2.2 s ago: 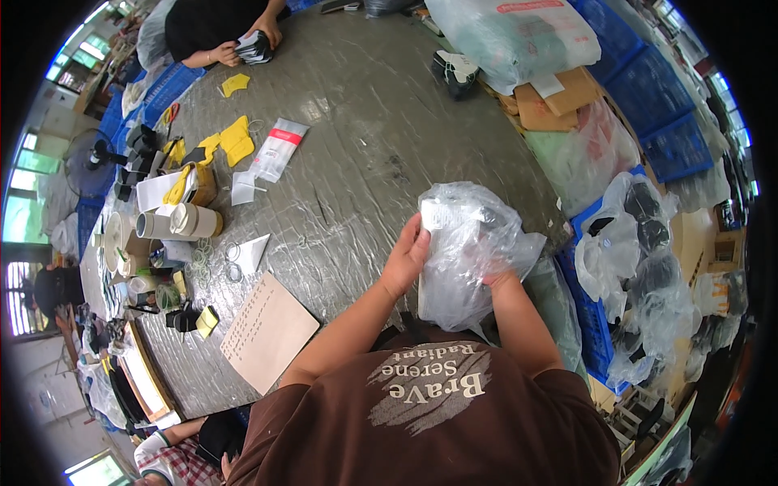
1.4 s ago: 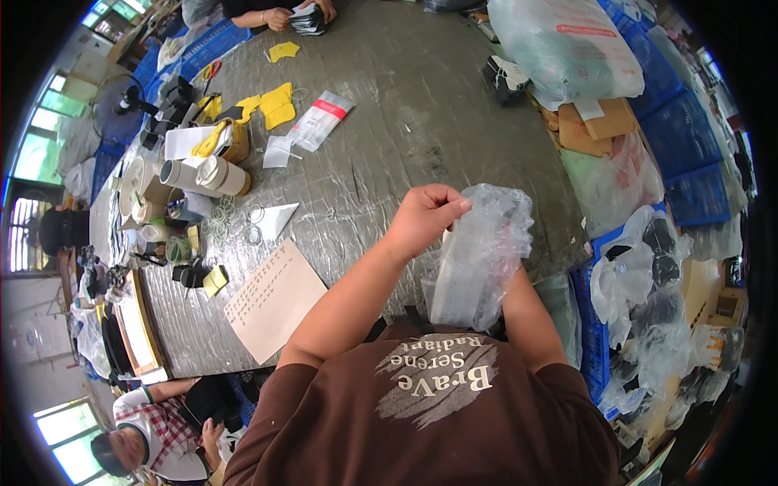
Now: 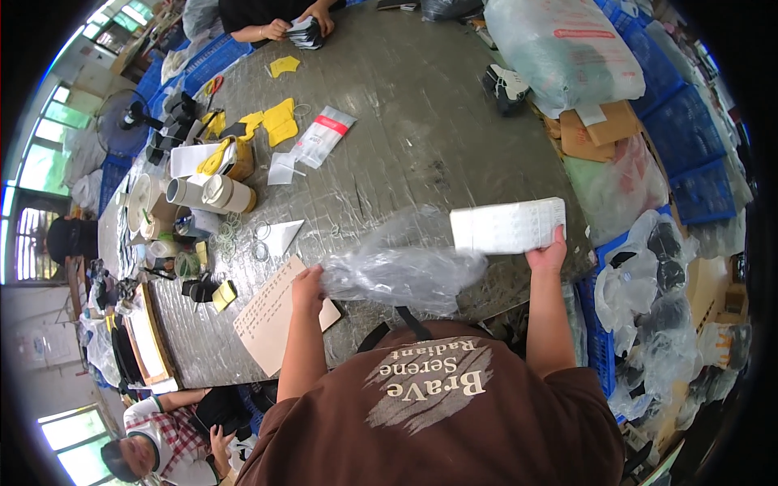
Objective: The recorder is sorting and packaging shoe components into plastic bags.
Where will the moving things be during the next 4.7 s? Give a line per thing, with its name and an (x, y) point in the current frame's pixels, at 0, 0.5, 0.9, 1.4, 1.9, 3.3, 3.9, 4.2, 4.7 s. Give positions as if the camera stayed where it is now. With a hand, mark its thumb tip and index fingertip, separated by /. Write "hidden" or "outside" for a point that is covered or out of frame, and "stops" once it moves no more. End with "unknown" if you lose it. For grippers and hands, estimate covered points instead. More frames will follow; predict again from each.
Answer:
clear plastic bag: (401, 265) (371, 250) (353, 233) (417, 244) (616, 338) (635, 277) stops
stack of white printed label sheets: (508, 226) (511, 209) (511, 209) (511, 209) (511, 209) (511, 209) (495, 233) (466, 246) (417, 267)
pale rubber band: hidden hidden hidden hidden (472, 196) (472, 196) (466, 210) (432, 229) (377, 256)
left hand: (321, 265)/(325, 271) (290, 269)/(296, 262) (272, 252)/(279, 246) (351, 255)/(355, 242) (405, 288)/(407, 277) (447, 226)/(440, 222) (429, 276)/(430, 274) (427, 259)/(421, 255) (380, 269)/(374, 269)
right hand: (559, 225)/(547, 212) (471, 246)/(493, 228) (448, 202)/(471, 169) (393, 255)/(401, 226) (585, 318)/(582, 307) (567, 225)/(568, 216) (497, 240)/(498, 212) (471, 259)/(464, 230) (426, 281)/(413, 251)

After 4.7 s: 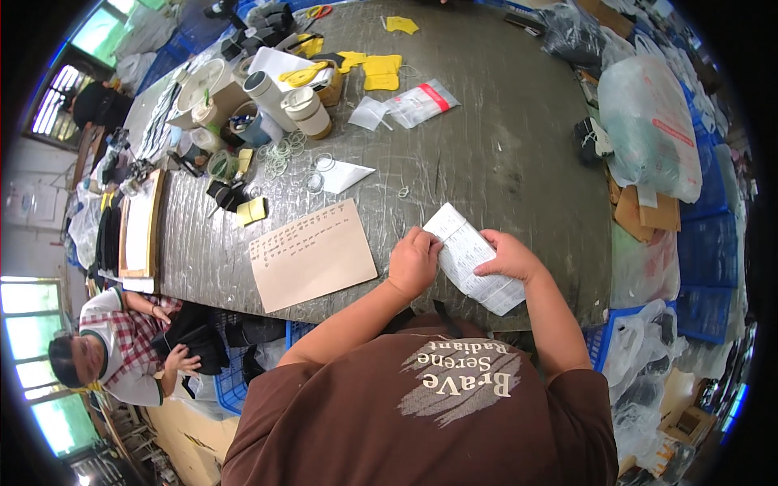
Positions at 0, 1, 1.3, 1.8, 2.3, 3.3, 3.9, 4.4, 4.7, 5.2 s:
stack of white printed label sheets: (474, 259) (474, 241) (472, 238) (476, 231) (478, 237) (445, 229) (449, 232) (450, 233) (450, 234) (457, 238)
pale rubber band: (447, 233) (391, 230) stops
left hand: (437, 247)/(432, 245) (410, 240)/(403, 228) (429, 258)/(426, 238) (423, 250)/(427, 231) (439, 259)/(441, 237) unknown
right hand: (476, 275)/(471, 243) (489, 234)/(486, 227) (483, 235)/(482, 225) (490, 240)/(489, 221) (485, 240)/(488, 218) (483, 248)/(487, 224) (485, 247)/(489, 224) (485, 249)/(490, 226) (486, 250)/(491, 227) (497, 255)/(501, 234)

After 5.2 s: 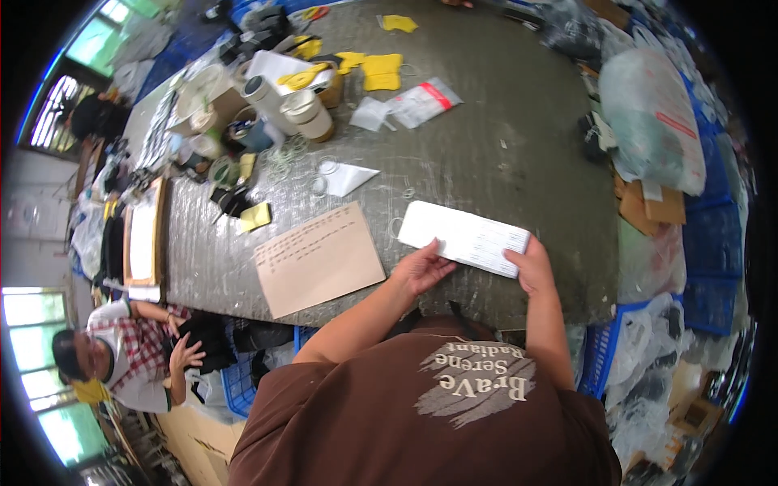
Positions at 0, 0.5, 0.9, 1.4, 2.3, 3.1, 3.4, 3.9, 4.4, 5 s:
stack of white printed label sheets: (464, 238) (501, 241) (500, 255) (488, 261) (568, 235) (555, 230) stops
brown card with handwritten numbers: (319, 259) (319, 259) (319, 259) (319, 259) (317, 258) (319, 260) (321, 241) (326, 257) (326, 254) (326, 263)
left hand: (429, 238)/(439, 239) (425, 262)/(419, 250) (489, 256)/(506, 222) (483, 260)/(484, 251) (368, 287)/(344, 272) (356, 289)/(340, 274) (326, 281)/(316, 268) (291, 293)/(281, 282) (283, 280)/(274, 271) (276, 262)/(272, 258)
right hand: (504, 254)/(507, 233) (541, 263)/(545, 239) (542, 288)/(548, 265) (520, 287)/(521, 249) (578, 241)/(575, 224) (493, 279)/(478, 256) (258, 423)/(262, 428) (156, 346)/(153, 344) (165, 310)/(147, 305) (305, 238)/(292, 226)

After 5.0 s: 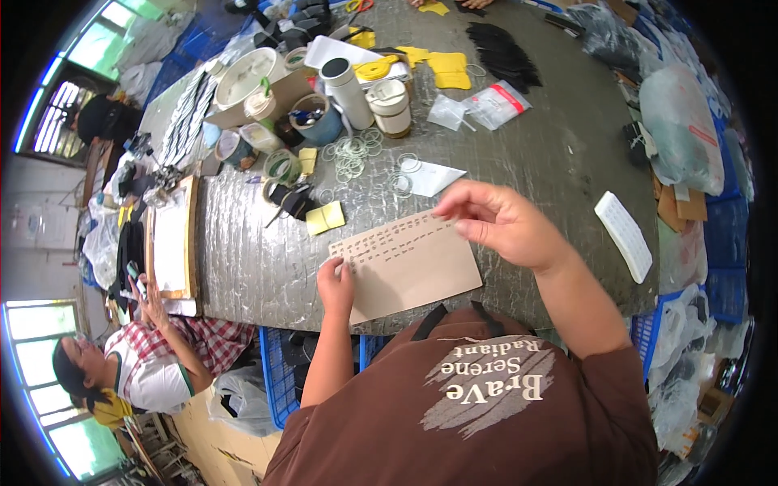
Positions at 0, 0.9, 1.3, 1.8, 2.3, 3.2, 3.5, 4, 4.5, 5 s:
sheet of blue-bordered stickers: hidden (334, 116) (325, 148) (351, 215) (463, 214) (470, 271) (472, 274) (479, 260) (533, 231) (528, 228)
left hand: (344, 266)/(338, 262) (354, 142)/(341, 129) (303, 170)/(293, 161) (331, 227)/(331, 194) (406, 259)/(412, 238) (434, 249)/(441, 240) (451, 248)/(433, 225) (472, 260)/(418, 209) (427, 277)/(413, 261) (375, 269)/(360, 268)
right hand: (464, 241)/(447, 228) (489, 291)/(476, 273) (488, 293)/(477, 275) (474, 282)/(470, 265) (491, 229)/(486, 216) (506, 266)/(495, 249) (506, 272)/(495, 252) (513, 261)/(502, 241) (563, 243)/(559, 224) (560, 238)/(557, 220)

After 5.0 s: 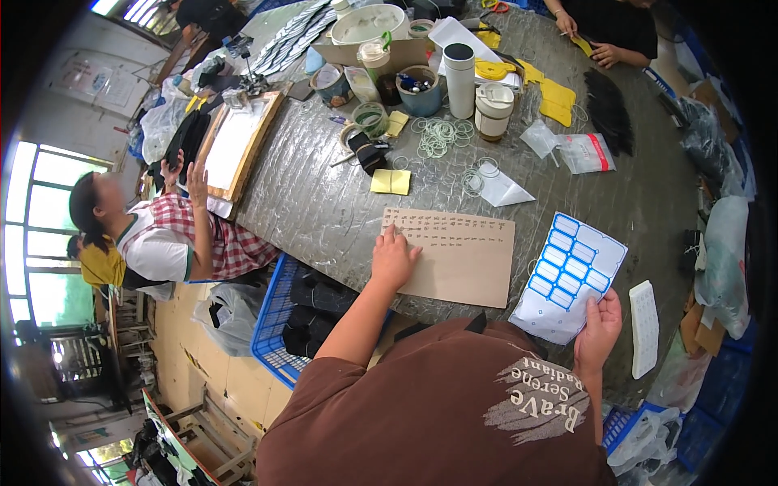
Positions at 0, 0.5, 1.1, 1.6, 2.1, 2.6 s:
left hand: (415, 251)/(402, 244) (423, 251)/(409, 239) (438, 255)/(423, 240) (456, 258)/(440, 240) (468, 260)/(455, 245) (489, 265)/(477, 249)

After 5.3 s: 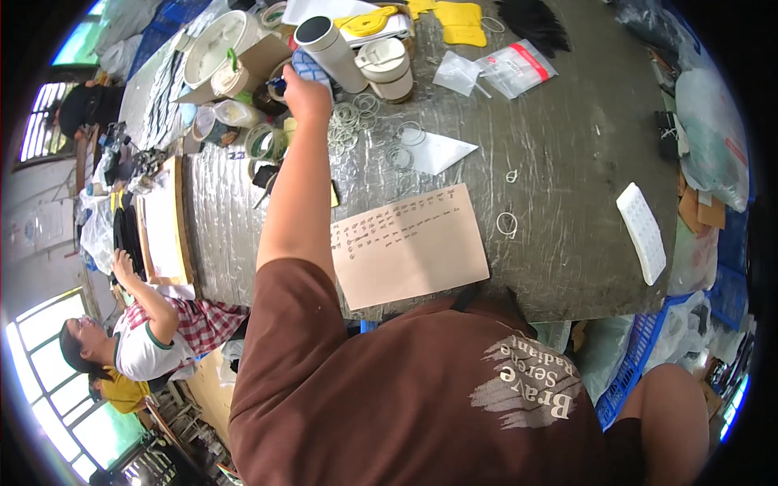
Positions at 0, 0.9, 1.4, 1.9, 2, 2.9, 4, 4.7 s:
brown card with handwritten numbers: (408, 245) (408, 245) (374, 240) stops
sheet of blue-bordered stickers: (311, 70) (332, 83) (332, 83) hidden hidden hidden hidden hidden
left hand: (307, 83)/(286, 70) (322, 241)/(311, 237) (304, 256)/(298, 250) (494, 215)/(488, 207) (496, 208)/(489, 202) (393, 164)/(379, 163) (349, 143)/(337, 134) (335, 133)/(324, 132)
right hand: (735, 337)/(739, 319) (583, 275)/(587, 257) (512, 285)/(516, 261) (534, 270)/(536, 257) (540, 276)/(541, 265) (557, 267)/(555, 266) stops

